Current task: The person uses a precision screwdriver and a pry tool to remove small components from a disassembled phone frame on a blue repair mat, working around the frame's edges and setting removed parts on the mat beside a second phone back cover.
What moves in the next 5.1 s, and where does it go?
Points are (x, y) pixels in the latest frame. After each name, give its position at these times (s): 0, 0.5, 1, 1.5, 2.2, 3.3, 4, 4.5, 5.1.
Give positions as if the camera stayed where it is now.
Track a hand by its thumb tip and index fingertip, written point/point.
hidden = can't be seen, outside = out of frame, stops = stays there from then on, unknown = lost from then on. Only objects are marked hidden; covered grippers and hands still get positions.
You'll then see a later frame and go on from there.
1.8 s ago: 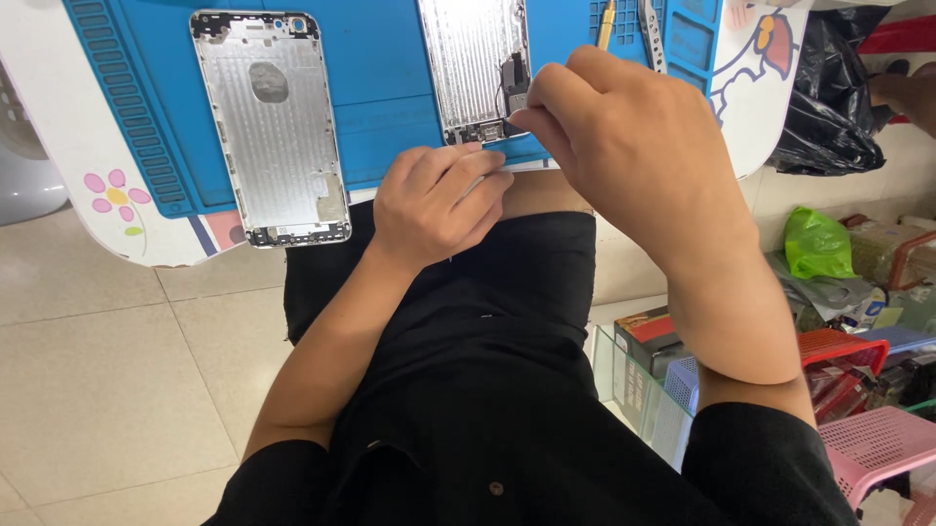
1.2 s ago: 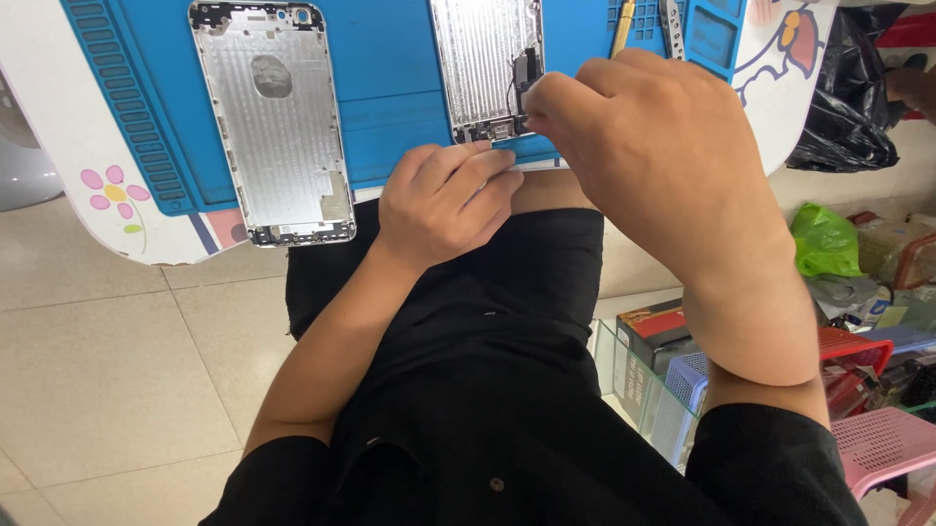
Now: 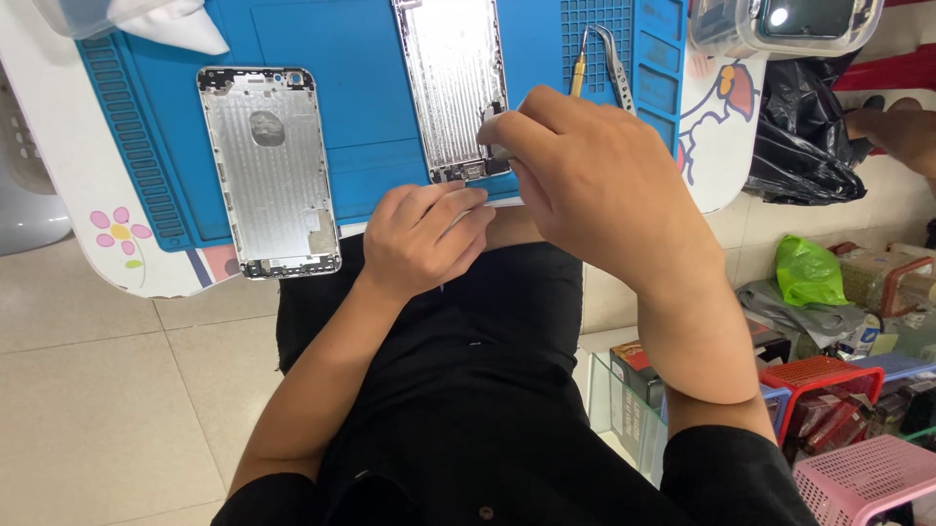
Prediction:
gold precision screwdriver with black ring: hidden (507, 151) (513, 151) (587, 154) (600, 146) (584, 135) (621, 104) (604, 126) (553, 137)
right hand: (516, 164)/(499, 135) (505, 167)/(477, 117) (512, 157)/(484, 126) (567, 154)/(580, 112) (577, 139)/(627, 108) (556, 127)/(604, 97) (629, 107)/(631, 80) (546, 132)/(584, 141) (531, 142)/(558, 152)

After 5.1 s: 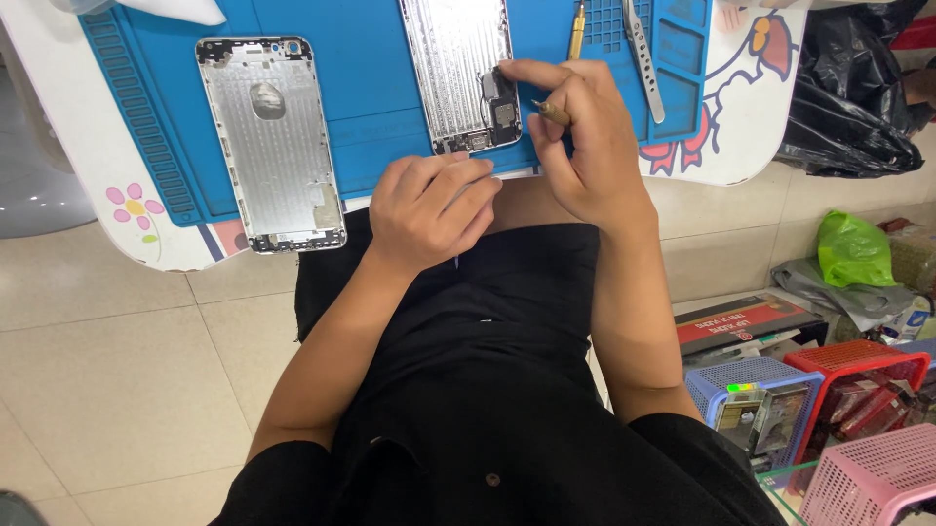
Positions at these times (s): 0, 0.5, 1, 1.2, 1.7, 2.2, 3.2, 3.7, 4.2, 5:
gold precision screwdriver with black ring: (556, 113) (564, 103) (612, 90) (638, 89) (718, 75) (736, 67) outside (623, 45) (614, 146) (562, 126)
small black phone speaker module: (502, 99) (502, 99) (515, 114) (524, 120) (572, 68) (597, 35) outside outside stops
right hand: (534, 119)/(560, 128) (537, 114)/(557, 120) (534, 109)/(589, 119) (548, 107)/(606, 118) (619, 69)/(657, 96) (642, 51)/(674, 88) outside (634, 68)/(636, 46) (639, 133)/(612, 132) (544, 130)/(540, 123)

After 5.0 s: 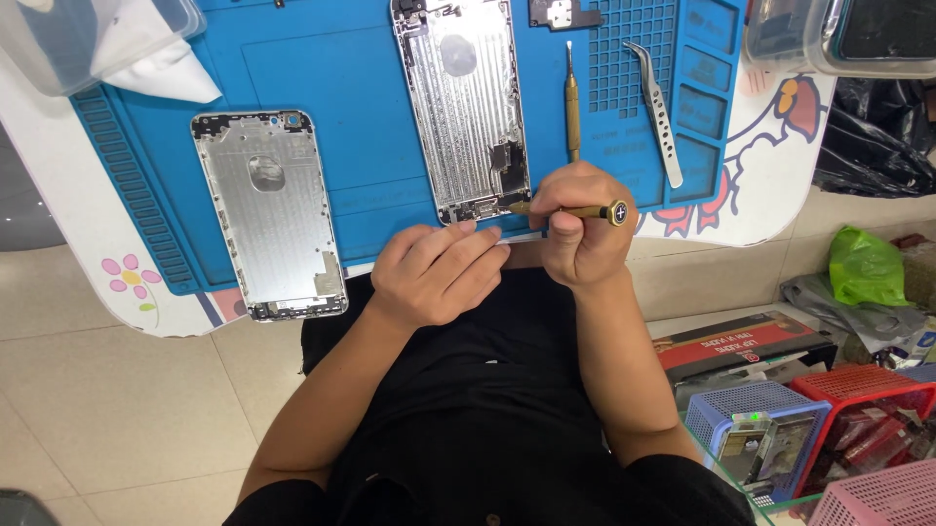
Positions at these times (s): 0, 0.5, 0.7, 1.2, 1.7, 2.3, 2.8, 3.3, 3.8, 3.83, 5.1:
gold precision screwdriver with black ring: (570, 210) (565, 232) (561, 248) (548, 234) (586, 215) (628, 195) (595, 171) (736, 191) (612, 197) (606, 199) (562, 185)
gold precision screwdriver with blue ring: (572, 113) (572, 113) (572, 113) (572, 113) (572, 113) (572, 113) (572, 113) (691, 129) stops
right hand: (552, 220)/(547, 200) (520, 228)/(535, 217) (511, 244)/(520, 230) (516, 236)/(549, 233) (498, 245)/(537, 245) (633, 197)/(643, 150) (566, 165)/(597, 185) (701, 169)/(719, 182) (580, 222)/(611, 209) (568, 226)/(606, 204) (533, 188)/(540, 192)

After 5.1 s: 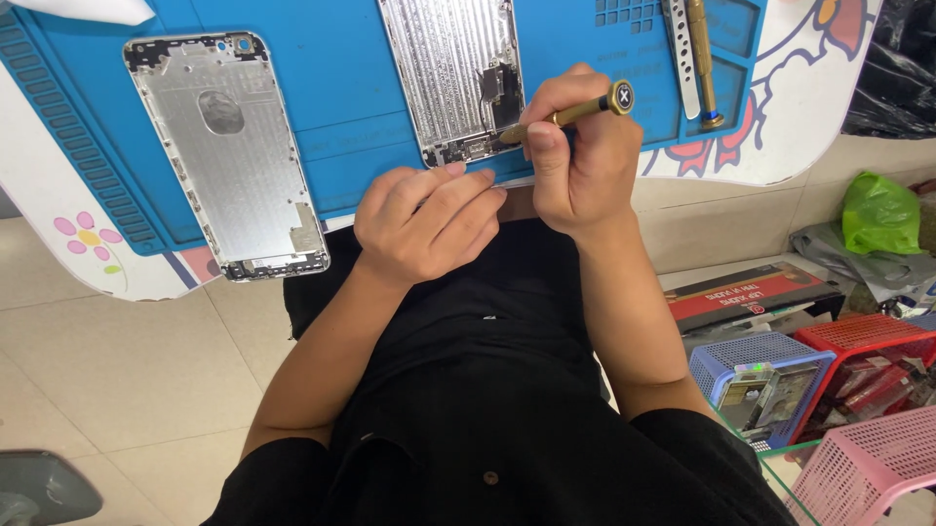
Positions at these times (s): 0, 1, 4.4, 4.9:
gold precision screwdriver with black ring: (565, 115) (542, 150) outside outside
right hand: (531, 117)/(538, 126) (492, 153)/(499, 126) outside outside

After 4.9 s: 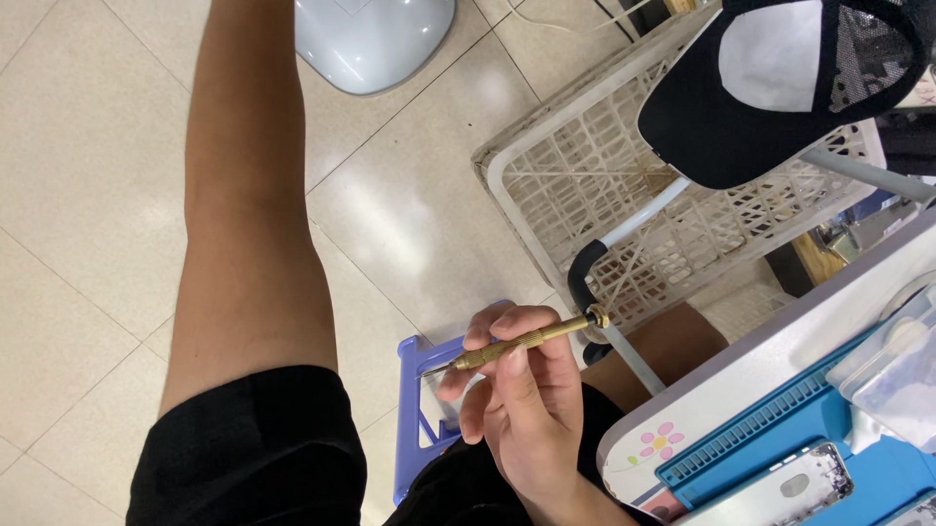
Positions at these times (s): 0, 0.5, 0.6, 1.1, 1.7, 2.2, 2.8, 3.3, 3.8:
gold precision screwdriver with black ring: (521, 342) (532, 381) (536, 415) outside outside outside outside outside outside
right hand: (519, 346)/(495, 332) (517, 392)/(497, 372) (519, 424)/(503, 412) outside outside outside outside outside outside

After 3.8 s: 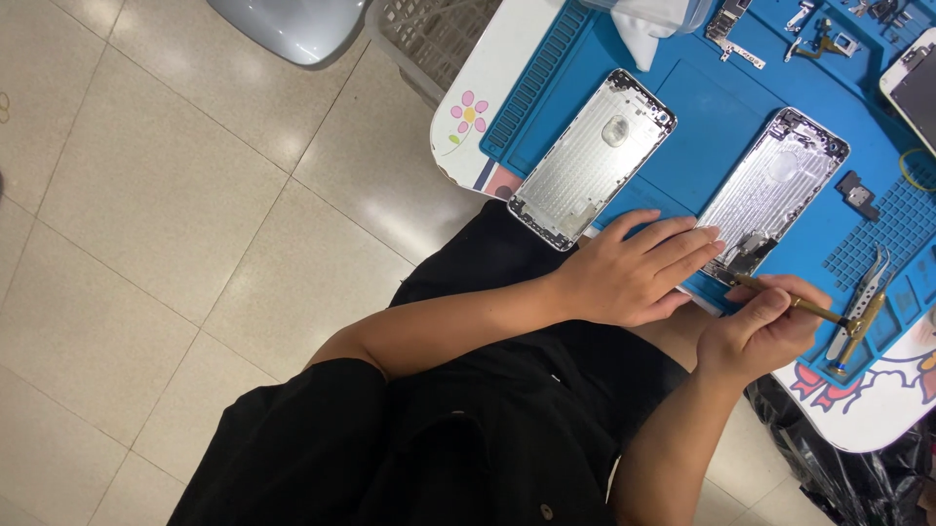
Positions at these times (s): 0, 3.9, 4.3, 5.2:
gold precision screwdriver with black ring: (793, 301) (387, 168) (361, 138) (357, 108)
left hand: (683, 299)/(716, 245) outside outside unknown
right hand: (783, 289)/(767, 287) (373, 191)/(374, 184) (350, 151)/(351, 160) (353, 109)/(346, 125)

